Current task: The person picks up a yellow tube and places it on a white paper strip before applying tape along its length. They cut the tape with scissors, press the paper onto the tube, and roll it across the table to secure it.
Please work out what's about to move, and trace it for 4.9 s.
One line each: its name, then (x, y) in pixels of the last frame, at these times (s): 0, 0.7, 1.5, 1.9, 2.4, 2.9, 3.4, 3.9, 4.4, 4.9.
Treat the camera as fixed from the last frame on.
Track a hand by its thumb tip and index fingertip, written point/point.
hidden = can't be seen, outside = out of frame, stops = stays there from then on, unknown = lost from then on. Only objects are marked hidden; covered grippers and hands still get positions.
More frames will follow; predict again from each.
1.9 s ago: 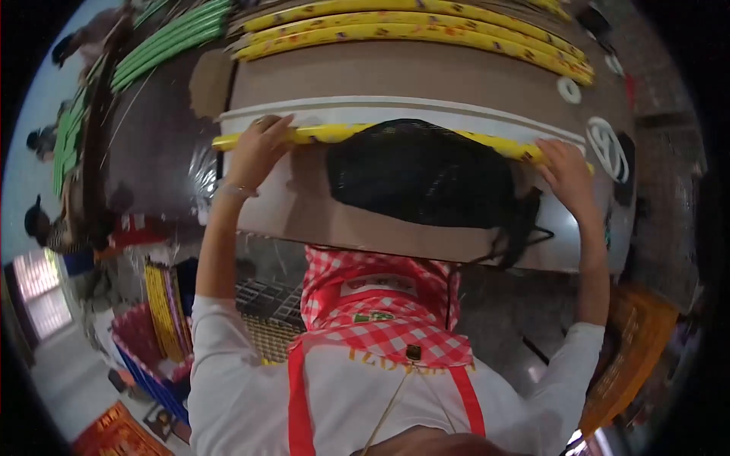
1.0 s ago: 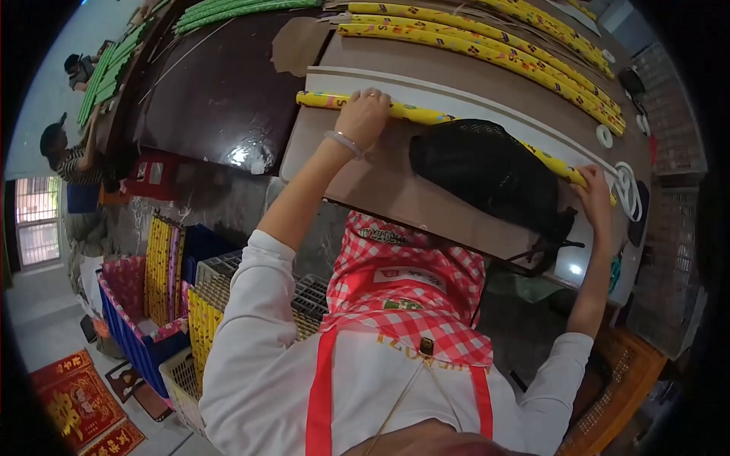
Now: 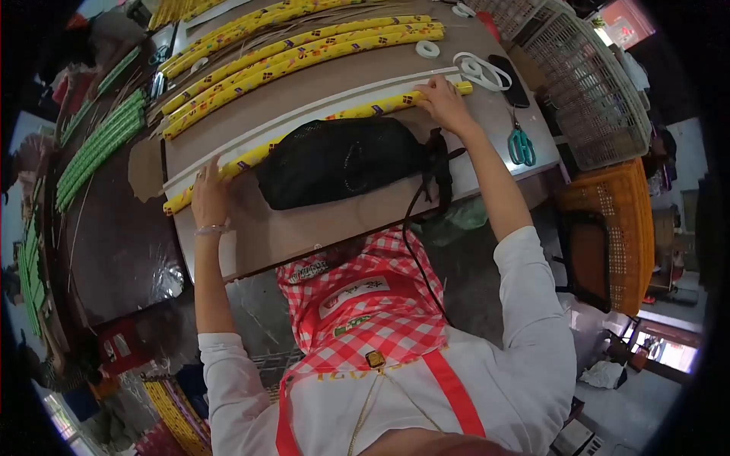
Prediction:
yellow patterned tube: (319, 122) (330, 119) (300, 127) (295, 130) (311, 123) (332, 117) (325, 107) (320, 104) (327, 100) (312, 103)
white paper strip: (316, 109) (316, 109) (304, 118) (303, 119) hidden hidden hidden hidden hidden hidden
left hand: (225, 177)/(217, 156) (214, 179)/(214, 164) (220, 180)/(211, 167) (227, 177)/(211, 166) (231, 175)/(214, 160) (236, 171)/(223, 152) (228, 145)/(215, 131) (228, 139)/(214, 125) (230, 135)/(217, 124) (231, 132)/(217, 122)
right hand: (422, 103)/(419, 89) (422, 105)/(417, 90) (425, 95)/(416, 83) (424, 98)/(418, 84) (425, 99)/(425, 84) (426, 106)/(425, 91) (419, 82)/(411, 72) (402, 104)/(397, 76) (452, 87)/(467, 66) (416, 98)/(415, 71)

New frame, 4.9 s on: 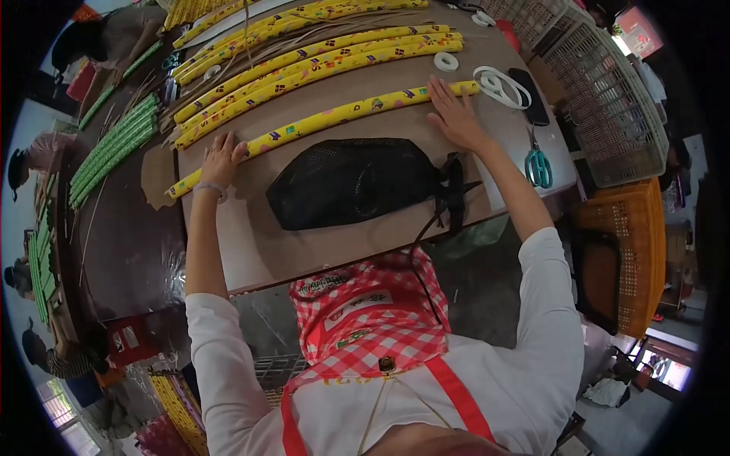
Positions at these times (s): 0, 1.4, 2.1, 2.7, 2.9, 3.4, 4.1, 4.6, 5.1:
right hand: (432, 115)/(431, 86) (436, 101)/(428, 93) (426, 89)/(419, 85) (431, 89)/(424, 83) (428, 96)/(425, 91) (438, 100)/(434, 91) (402, 101)/(400, 97) stops

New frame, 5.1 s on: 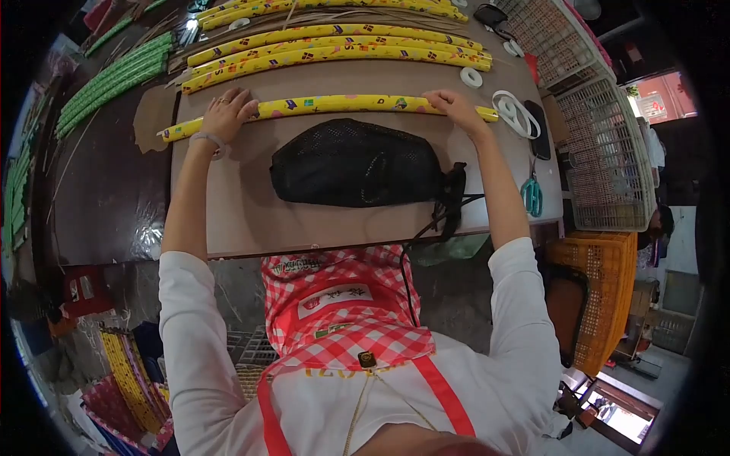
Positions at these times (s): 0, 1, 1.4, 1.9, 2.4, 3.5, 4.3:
yellow patterned tube: (334, 103) (358, 103) (361, 103) (345, 103) (343, 104) (359, 103) (368, 105)
right hand: (424, 103)/(425, 98) (424, 104)/(422, 99) (423, 109)/(420, 101) (434, 101)/(425, 98) (427, 117)/(426, 100) (427, 120)/(430, 94) (422, 120)/(425, 94)

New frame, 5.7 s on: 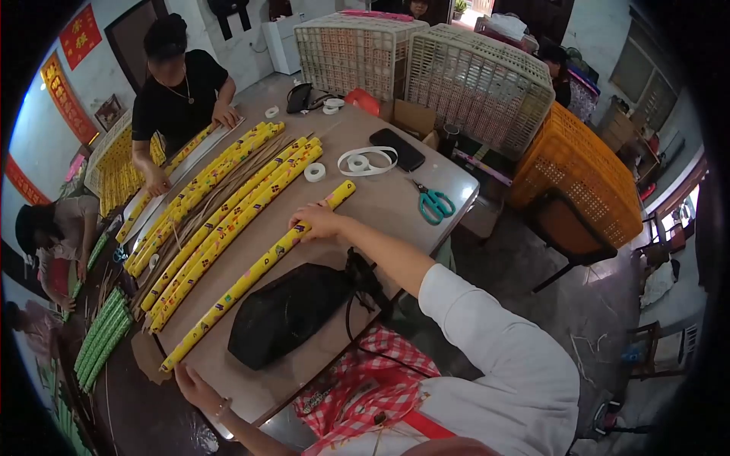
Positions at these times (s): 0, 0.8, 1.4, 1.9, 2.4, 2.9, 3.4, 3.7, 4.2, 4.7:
yellow patterned tube: (253, 275) (247, 278) (248, 275) (246, 277) (242, 280) (242, 280) (236, 287) stops
left hand: (187, 368)/(175, 363) (227, 392)/(212, 395) stops
right hand: (305, 242)/(294, 228) (295, 244)/(292, 227) (294, 244)/(292, 226) (294, 242)/(293, 223) (299, 242)/(292, 224) (299, 243)/(287, 224) (277, 263)/(252, 253) (276, 263)/(253, 265) (264, 270)/(241, 271) (268, 268)/(247, 272)

